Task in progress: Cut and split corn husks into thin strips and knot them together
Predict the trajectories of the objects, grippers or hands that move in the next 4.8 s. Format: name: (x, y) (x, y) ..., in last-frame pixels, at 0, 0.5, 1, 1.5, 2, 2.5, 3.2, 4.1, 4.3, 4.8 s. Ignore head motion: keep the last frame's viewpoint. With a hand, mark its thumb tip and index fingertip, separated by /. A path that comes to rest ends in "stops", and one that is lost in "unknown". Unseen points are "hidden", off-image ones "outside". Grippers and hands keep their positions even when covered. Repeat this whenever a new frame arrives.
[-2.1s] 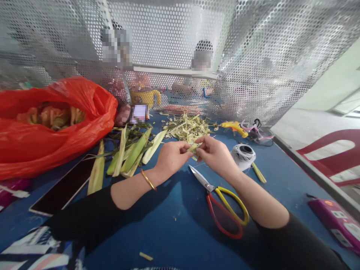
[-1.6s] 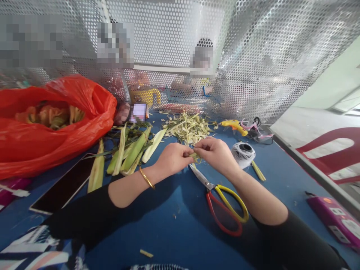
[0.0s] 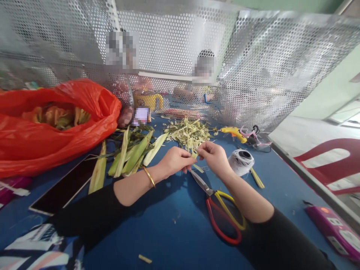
knotted thin corn husk strips: (195, 156) (186, 150) (187, 150) (187, 153) (190, 148) (189, 151) (181, 166) (177, 183) (177, 184) (170, 167)
left hand: (197, 161)/(191, 168) (191, 144)/(188, 148) (196, 149)/(192, 150) (189, 148)/(190, 148) (199, 147)/(188, 153) (196, 146)/(190, 154) (186, 163)/(182, 173) (182, 186)/(174, 199) (185, 186)/(176, 196) (174, 168)/(177, 162)
right hand: (198, 150)/(200, 153) (187, 158)/(183, 161) (192, 157)/(184, 155) (186, 168)/(183, 171) (193, 153)/(195, 163) (194, 142)/(196, 151) (184, 156)/(190, 166) (172, 172)/(177, 178) (178, 167)/(179, 172) (166, 175)/(172, 187)

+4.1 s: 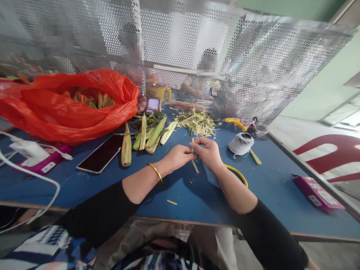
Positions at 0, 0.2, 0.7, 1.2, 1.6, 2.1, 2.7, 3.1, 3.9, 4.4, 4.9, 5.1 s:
knotted thin corn husk strips: (193, 153) (193, 153) (187, 141) (186, 139) (184, 139) (187, 142) (193, 153) (193, 154) (185, 138) (186, 137) (184, 140) (184, 139)
left hand: (197, 156)/(191, 164) (199, 155)/(193, 161) (191, 141)/(193, 137) (192, 141)/(192, 139) (188, 140)/(189, 138) (195, 140)/(187, 145) (198, 152)/(194, 157) (200, 151)/(196, 160) (190, 140)/(189, 136) (188, 141)/(186, 134) (188, 138)/(186, 136) (189, 138)/(187, 137)
right hand: (189, 144)/(192, 149) (193, 140)/(194, 146) (184, 147)/(187, 158) (184, 149)/(185, 160) (195, 139)/(193, 140) (190, 147)/(193, 157) (195, 140)/(197, 148) (196, 138)/(197, 136) (190, 144)/(194, 153) (194, 143)/(193, 152) (197, 142)/(197, 148) (197, 138)/(197, 141)

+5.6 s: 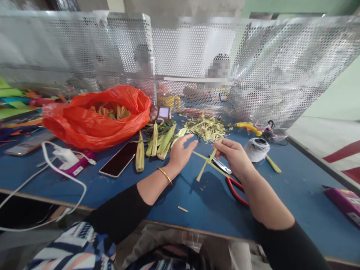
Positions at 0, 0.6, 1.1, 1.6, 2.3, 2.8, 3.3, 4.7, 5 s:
knotted thin corn husk strips: (208, 160) (203, 163) (201, 159) (197, 147) (196, 152) (204, 168) (200, 150) (196, 148) (194, 147)
left hand: (196, 142)/(197, 139) (209, 162)/(202, 169) (205, 158)/(203, 163) (202, 151)/(200, 147) (198, 149)/(195, 156) (208, 166)/(201, 176) (200, 150)/(201, 153) (197, 149)/(195, 148) (198, 148)/(195, 146)
right hand: (213, 141)/(215, 150) (206, 143)/(208, 151) (206, 151)/(209, 157) (195, 160)/(199, 168) (197, 158)/(201, 167) (205, 152)/(207, 154) (203, 151)/(201, 155) (203, 152)/(200, 149) (202, 158)/(191, 154)

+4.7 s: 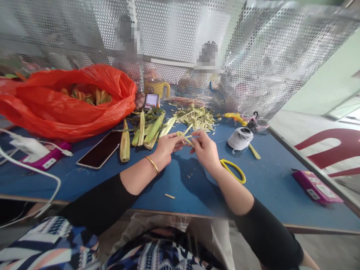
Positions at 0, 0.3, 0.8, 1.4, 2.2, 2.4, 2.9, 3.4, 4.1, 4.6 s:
knotted thin corn husk strips: (184, 137) (182, 135) (191, 142) (188, 138) (188, 143) (190, 144) (189, 147) (194, 150) (190, 146) (191, 147)
left hand: (186, 137)/(184, 137) (186, 136)/(184, 135) (196, 144)/(194, 142) (190, 140)/(187, 138) (193, 145)/(186, 142) (195, 146)/(187, 143) (194, 149)/(187, 144) (197, 155)/(196, 156) (199, 147)/(192, 150) (198, 148)/(193, 152)
right hand: (192, 140)/(189, 137) (190, 147)/(179, 143) (194, 139)/(199, 146) (191, 139)/(192, 139) (192, 145)/(192, 146) (193, 146)/(192, 148) (190, 143)/(190, 146) (194, 139)/(195, 143) (193, 134)/(194, 143) (195, 138)/(197, 145)

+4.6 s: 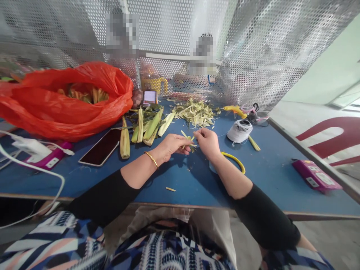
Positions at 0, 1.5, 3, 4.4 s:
knotted thin corn husk strips: (190, 141) (180, 130) (192, 147) (185, 130)
left hand: (197, 142)/(192, 146) (185, 129)/(183, 125) (197, 146)/(187, 153) (191, 132)/(189, 129)
right hand: (194, 133)/(196, 139) (182, 140)/(185, 148) (190, 133)/(193, 138) (182, 137)/(186, 146)

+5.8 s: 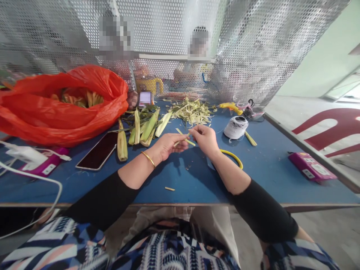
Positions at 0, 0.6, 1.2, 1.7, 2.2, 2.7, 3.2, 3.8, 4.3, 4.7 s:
knotted thin corn husk strips: (186, 139) (182, 133) (180, 135) (182, 134) (182, 136) (184, 132) (185, 131) (183, 131) (188, 129) (184, 131)
left hand: (188, 135)/(189, 139) (191, 133)/(186, 135) (189, 135)/(183, 137) (186, 132)/(185, 137) (188, 135)/(182, 141) (184, 131)/(182, 132) (183, 129)/(180, 134) (183, 130)/(181, 133) (185, 133)/(183, 130) (184, 127)/(182, 131)
right hand: (191, 129)/(193, 135) (185, 136)/(190, 142) (182, 135)/(186, 140) (187, 134)/(188, 138) (185, 138)/(185, 140) (186, 135)/(185, 137) (187, 134)/(186, 136) (185, 134)/(186, 133) (191, 129)/(192, 135) (185, 134)/(188, 133)

